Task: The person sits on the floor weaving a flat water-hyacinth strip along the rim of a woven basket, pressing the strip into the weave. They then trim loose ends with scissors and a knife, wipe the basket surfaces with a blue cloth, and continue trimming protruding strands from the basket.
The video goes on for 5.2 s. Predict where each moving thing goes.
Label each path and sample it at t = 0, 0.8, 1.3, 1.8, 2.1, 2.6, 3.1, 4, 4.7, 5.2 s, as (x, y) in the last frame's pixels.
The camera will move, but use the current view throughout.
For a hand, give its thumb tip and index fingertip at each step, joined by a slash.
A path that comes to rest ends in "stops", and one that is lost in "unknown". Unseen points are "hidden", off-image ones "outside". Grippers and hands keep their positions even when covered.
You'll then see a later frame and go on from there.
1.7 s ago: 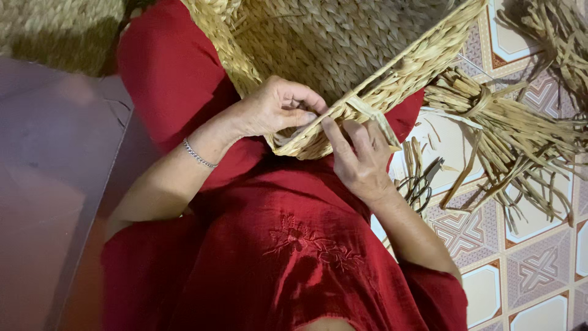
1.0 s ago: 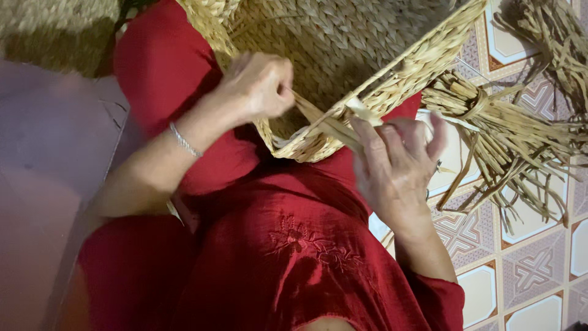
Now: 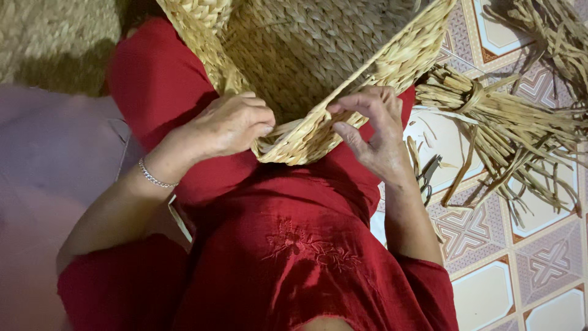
woven rectangular basket: (303, 57) (291, 51) (281, 36) (286, 36) (284, 33) (283, 32) (283, 29) (286, 35) (317, 52) (321, 52)
black metal scissors: (427, 177) (420, 174) (407, 180) (414, 186) (436, 190) (474, 139) (464, 56) (481, 67) (394, 151) (347, 181)
flat water-hyacinth strip: (285, 128) hidden hidden (264, 124) (264, 124) (264, 124) (264, 124) (264, 124) (282, 118) (289, 121)
left hand: (269, 128)/(263, 133) (287, 121)/(280, 125) (285, 102)/(286, 86) (377, 15)/(379, 14) (386, 15)/(383, 15) (391, 15)/(391, 17) (396, 18)/(392, 17) outside (291, 134)/(292, 124) (294, 127)/(288, 126)
right hand: (333, 126)/(345, 101) (404, 165)/(406, 165) (398, 180)/(410, 180) (407, 185)/(424, 183) (433, 183)/(428, 180) (445, 144)/(474, 118) (440, 93)/(469, 41) (461, 93)/(484, 57) (387, 181)/(398, 130) (367, 172)/(329, 187)

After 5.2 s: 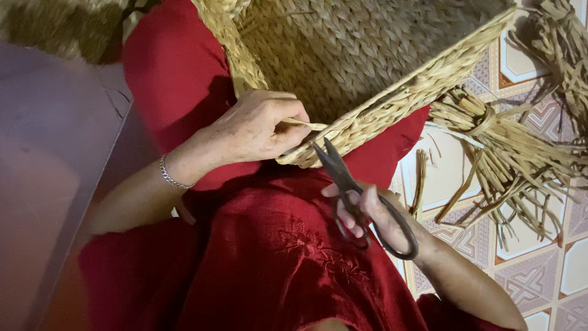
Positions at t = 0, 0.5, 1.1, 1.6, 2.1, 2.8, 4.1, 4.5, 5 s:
woven rectangular basket: (345, 57) (336, 58) (336, 54) (331, 58) (323, 57) (311, 55) (308, 53) (309, 45) (308, 44)
black metal scissors: (354, 193) (332, 186) (324, 179) (401, 175) (418, 188) (395, 192) (338, 164) (362, 148) (353, 141)
left hand: (305, 129)/(299, 127) (310, 128)/(301, 131) (310, 133)/(297, 139) (315, 137)/(313, 105) (312, 131)/(293, 126) (306, 112)/(283, 117) (301, 118)/(311, 104) (324, 94)/(335, 78) (322, 101)/(334, 83)
right hand: (374, 186)/(330, 192) (357, 173)/(304, 178) (347, 159)/(301, 170) (428, 173)/(378, 156) (433, 180)/(411, 174) (383, 182)/(400, 168) (329, 174)/(345, 145) (349, 161)/(373, 131) (343, 155)/(364, 124)

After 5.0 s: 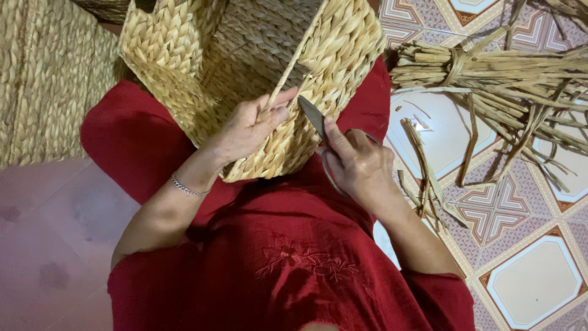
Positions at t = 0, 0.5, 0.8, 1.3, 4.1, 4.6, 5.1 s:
woven rectangular basket: (253, 69) (253, 66) (251, 66) (251, 66) (317, 113) (295, 121) (281, 102)
black metal scissors: (327, 136) (333, 137) (348, 118) (345, 116) (393, 166) stops
left hand: (285, 112)/(293, 91) (286, 107)/(295, 89) (294, 88)/(304, 70) (302, 95)/(310, 82) unknown
right hand: (326, 152)/(329, 116) (333, 152)/(336, 118) (343, 135)/(351, 104) (345, 133)/(346, 98) (450, 129)/(524, 88) (443, 161)/(461, 116) (426, 136)/(451, 87)

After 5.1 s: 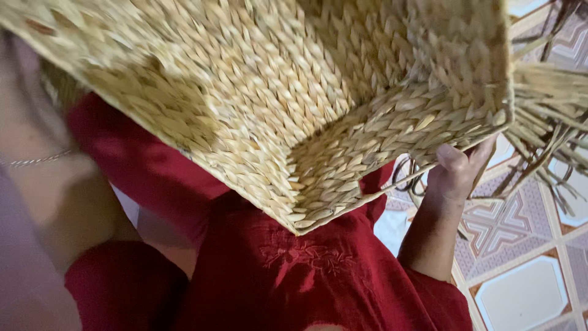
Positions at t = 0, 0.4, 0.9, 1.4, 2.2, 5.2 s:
woven rectangular basket: (294, 92) (281, 53) (276, 23) (275, 15) (132, 12) (228, 72)
left hand: outside outside (168, 11)/(185, 51) (280, 121)/(275, 111) outside/(42, 36) unknown
right hand: (447, 148)/(480, 98) (441, 84)/(478, 26) (396, 22)/outside (417, 15)/outside outside outside

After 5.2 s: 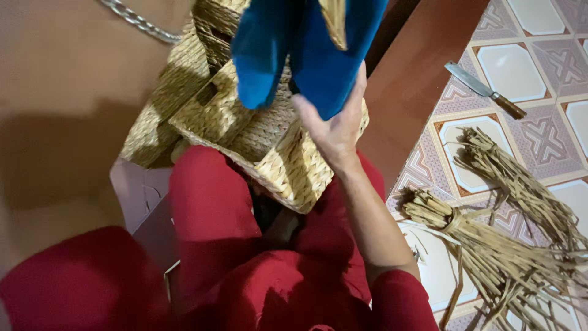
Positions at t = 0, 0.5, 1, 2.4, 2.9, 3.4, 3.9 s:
blue cloth: (303, 51) (355, 82) (376, 199) (330, 242) (352, 243) (352, 243) (340, 237)
flat water-hyacinth strip: hidden hidden (244, 191) (298, 244) (399, 236) (401, 244) (464, 242)
right hand: (296, 99)/(352, 55) (507, 92)/(508, 90) (570, 313)/(556, 289) (383, 294)/(381, 285) (343, 295)/(364, 256) (403, 272)/(387, 250) (356, 278)/(374, 247)

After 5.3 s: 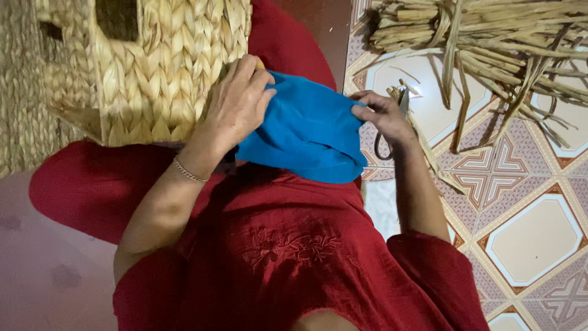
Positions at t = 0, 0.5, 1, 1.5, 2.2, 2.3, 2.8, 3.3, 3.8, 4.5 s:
blue cloth: (308, 127) (312, 130) (327, 157) (329, 57) (310, 107) (310, 105) (310, 106) (353, 79) (296, 112) (273, 76)
left hand: (274, 91)/(269, 84) (275, 102)/(269, 95) (310, 156)/(319, 143) (233, 71)/(229, 65) (266, 123)/(264, 109) (267, 114)/(263, 94) (294, 120)/(280, 75) (303, 110)/(304, 101) (269, 67)/(293, 61) (267, 74)/(271, 47)
right hand: (355, 110)/(355, 110) (362, 109)/(367, 107) (345, 156)/(324, 109) (423, 43)/(437, 32) (395, 96)/(397, 86) (386, 82)/(391, 70) (369, 106)/(348, 107) (394, 75)/(422, 44) (320, 160)/(295, 150) (295, 119)/(318, 59)

